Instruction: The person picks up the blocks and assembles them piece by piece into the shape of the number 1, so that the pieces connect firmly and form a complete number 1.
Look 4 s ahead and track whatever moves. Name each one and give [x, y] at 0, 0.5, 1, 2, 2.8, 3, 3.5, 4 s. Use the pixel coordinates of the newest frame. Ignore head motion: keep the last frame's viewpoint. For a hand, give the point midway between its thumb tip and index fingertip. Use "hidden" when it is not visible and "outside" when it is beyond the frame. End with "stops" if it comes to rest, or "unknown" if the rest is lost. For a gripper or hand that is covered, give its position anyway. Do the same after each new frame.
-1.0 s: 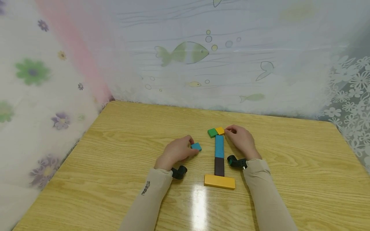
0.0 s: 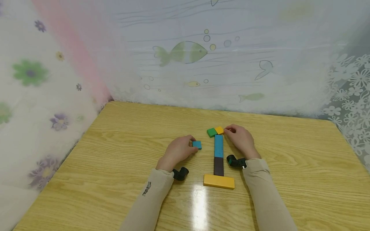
small blue square block: [197, 145] [198, 144] [199, 144] [199, 143] [201, 141] [202, 140] stops
left hand: [195, 145] [195, 144] [196, 144] [196, 143] [198, 141] [200, 140] [202, 145] [204, 147]

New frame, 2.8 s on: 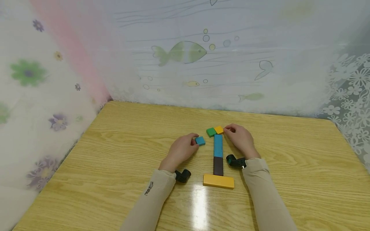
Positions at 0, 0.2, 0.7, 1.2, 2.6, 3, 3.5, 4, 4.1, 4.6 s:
left hand: [197, 140] [199, 140] [202, 144] stops

